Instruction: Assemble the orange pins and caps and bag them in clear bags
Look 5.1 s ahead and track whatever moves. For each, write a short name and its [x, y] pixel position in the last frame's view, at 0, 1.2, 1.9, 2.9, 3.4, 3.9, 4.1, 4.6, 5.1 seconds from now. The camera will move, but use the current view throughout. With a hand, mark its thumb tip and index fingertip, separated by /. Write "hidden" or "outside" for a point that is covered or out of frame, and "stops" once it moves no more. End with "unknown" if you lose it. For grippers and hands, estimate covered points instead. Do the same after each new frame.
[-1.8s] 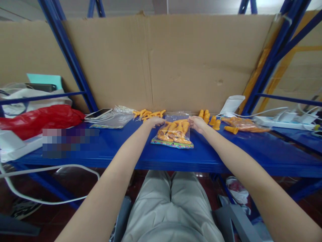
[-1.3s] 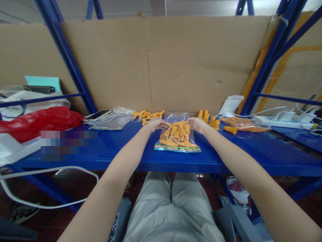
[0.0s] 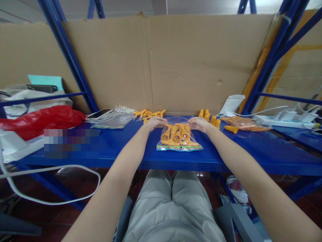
left hand: [167, 124]/[166, 121] [170, 126]/[166, 126] [173, 127]/[179, 129] [178, 121]/[178, 125] [169, 123]/[168, 127] [172, 125]/[168, 129] [170, 124]/[169, 128] [169, 117]/[170, 120] [176, 124]/[179, 127]
right hand: [188, 123]/[189, 121] [182, 124]/[187, 126] [188, 124]/[179, 128] [191, 127]/[189, 126] [191, 130]/[190, 133] [192, 130]/[190, 133] [192, 127]/[189, 131] [191, 119]/[186, 116] [184, 124]/[176, 126]

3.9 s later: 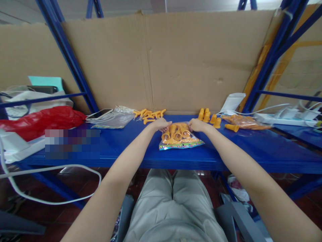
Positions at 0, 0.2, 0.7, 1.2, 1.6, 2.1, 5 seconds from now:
left hand: [172, 124]/[168, 128] [170, 123]/[169, 127] [170, 116]/[170, 119] [177, 123]/[179, 126] [177, 123]/[179, 126] [176, 125]/[181, 127] unknown
right hand: [193, 129]/[190, 132] [192, 126]/[189, 130] [191, 118]/[186, 115] [185, 123]/[177, 125] [186, 123]/[179, 122] [187, 124]/[180, 127] [186, 120]/[182, 120]

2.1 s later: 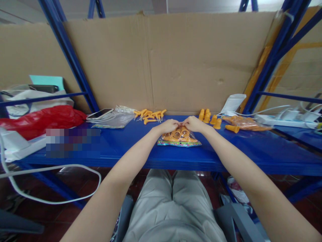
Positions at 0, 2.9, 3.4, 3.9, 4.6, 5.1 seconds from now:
right hand: [187, 124]/[180, 127] [186, 120]/[183, 121] [183, 124]/[186, 130] [180, 121]/[190, 131] [180, 121]/[187, 127] [175, 122]/[176, 128]

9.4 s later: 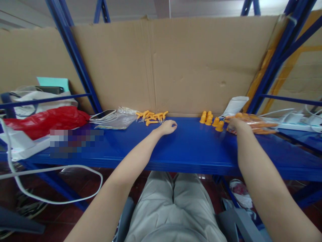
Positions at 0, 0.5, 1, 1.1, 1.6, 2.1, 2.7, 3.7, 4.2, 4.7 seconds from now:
orange T-shaped pin with metal spiral: [151, 122] [151, 122] [151, 122] [151, 122] [151, 121] [152, 121] [157, 119] [170, 125] stops
orange plastic cap: [220, 126] [215, 125] [212, 125] [212, 125] [211, 125] [211, 126] [211, 125] [210, 125] [202, 125] [197, 125]
left hand: [174, 126]/[177, 127] [175, 127]/[177, 128] [174, 127]/[177, 128] [173, 126]/[175, 125] [158, 125]/[155, 119] [158, 125]/[157, 123] [163, 122]/[163, 122] [169, 127]/[170, 127] stops
right hand: [228, 126]/[224, 125] [222, 122]/[220, 124] unknown

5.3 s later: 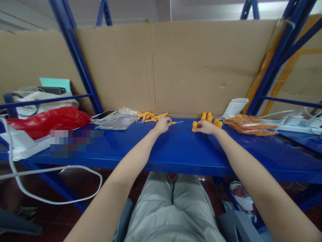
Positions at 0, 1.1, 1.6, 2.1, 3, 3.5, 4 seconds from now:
orange plastic cap: [195, 126] [194, 127] [194, 125] [193, 126] [190, 125] [188, 124] [187, 121]
right hand: [194, 130]/[195, 130] [192, 131]/[193, 131] [191, 129]/[192, 128] [191, 129]/[188, 126] [189, 127]/[184, 123] [187, 126]/[181, 120] [188, 124]/[186, 119]

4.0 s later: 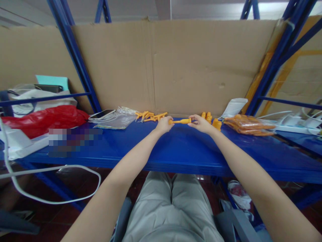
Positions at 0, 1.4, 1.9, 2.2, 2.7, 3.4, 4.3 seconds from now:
right hand: [187, 124]/[186, 119] [187, 125]/[187, 120] [186, 122]/[186, 122] [185, 124]/[187, 122] [188, 116]/[190, 125] [188, 123]/[187, 120] [187, 119]/[189, 122]

